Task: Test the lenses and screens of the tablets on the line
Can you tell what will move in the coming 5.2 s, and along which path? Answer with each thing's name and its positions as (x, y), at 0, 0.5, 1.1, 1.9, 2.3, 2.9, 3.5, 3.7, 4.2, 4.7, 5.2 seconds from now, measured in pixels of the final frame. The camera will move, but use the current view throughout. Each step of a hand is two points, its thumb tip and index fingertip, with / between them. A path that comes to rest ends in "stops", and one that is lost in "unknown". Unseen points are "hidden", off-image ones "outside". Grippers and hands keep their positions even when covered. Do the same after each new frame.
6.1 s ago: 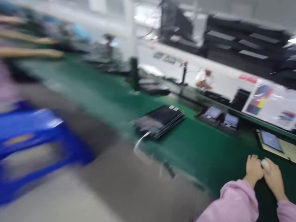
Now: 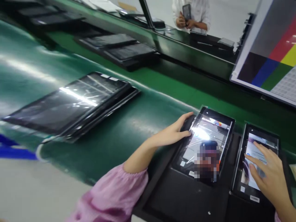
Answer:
left hand: (191, 132)/(193, 113) (194, 132)/(192, 112) (196, 144)/(191, 112) (191, 156)/(193, 115) (190, 145)/(190, 113) (193, 148)/(191, 114) (198, 125)/(192, 112) (199, 113)/(198, 110) (206, 111)/(207, 109) (208, 113)/(206, 115) (207, 112)/(206, 113)
right hand: (251, 163)/(245, 157) (255, 164)/(251, 157) (256, 166)/(258, 150) (247, 172)/(261, 146) (244, 168)/(259, 142) (251, 166)/(264, 142) (260, 156)/(265, 142) (262, 149)/(259, 141) (257, 138)/(250, 132) (265, 142)/(258, 133) (263, 142)/(256, 133)

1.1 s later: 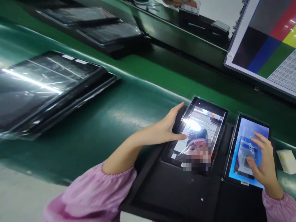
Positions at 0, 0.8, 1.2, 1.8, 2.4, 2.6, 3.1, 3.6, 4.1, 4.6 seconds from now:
left hand: (188, 137)/(182, 103) (183, 149)/(184, 106) (182, 138)/(181, 105) (184, 140)/(182, 105) (189, 116)/(183, 103) (191, 104)/(190, 101) (198, 102)/(200, 100) (201, 104)/(198, 106) (200, 103)/(199, 104) (199, 104)/(200, 104)
right hand: (248, 155)/(250, 140) (239, 161)/(253, 136) (236, 158)/(251, 132) (242, 155)/(256, 133) (251, 146)/(257, 133) (254, 139)/(251, 132) (250, 129)/(243, 123) (257, 133)/(251, 124) (255, 133)/(249, 125) (254, 131)/(246, 125)

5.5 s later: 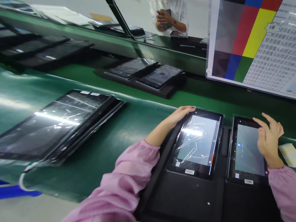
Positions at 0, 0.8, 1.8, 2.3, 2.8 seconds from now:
small white sponge block: (289, 154) (289, 154) (289, 154) (290, 154) outside
black foam tray: (221, 179) (221, 179) (221, 179) (221, 179) (231, 155)
black tablet with wrinkled film: (197, 142) (197, 142) (197, 142) (197, 142) (212, 129)
black tablet with white label: (250, 151) (250, 151) (250, 151) (250, 151) (259, 139)
left hand: (197, 110)/(197, 111) (196, 113)/(196, 109) (187, 123)/(188, 106) (152, 198)/(145, 166) (186, 180)/(182, 148)
right hand: (260, 128)/(252, 121) (247, 133)/(239, 126) (245, 144)/(238, 144) (288, 147)/(286, 141) outside/(294, 147)

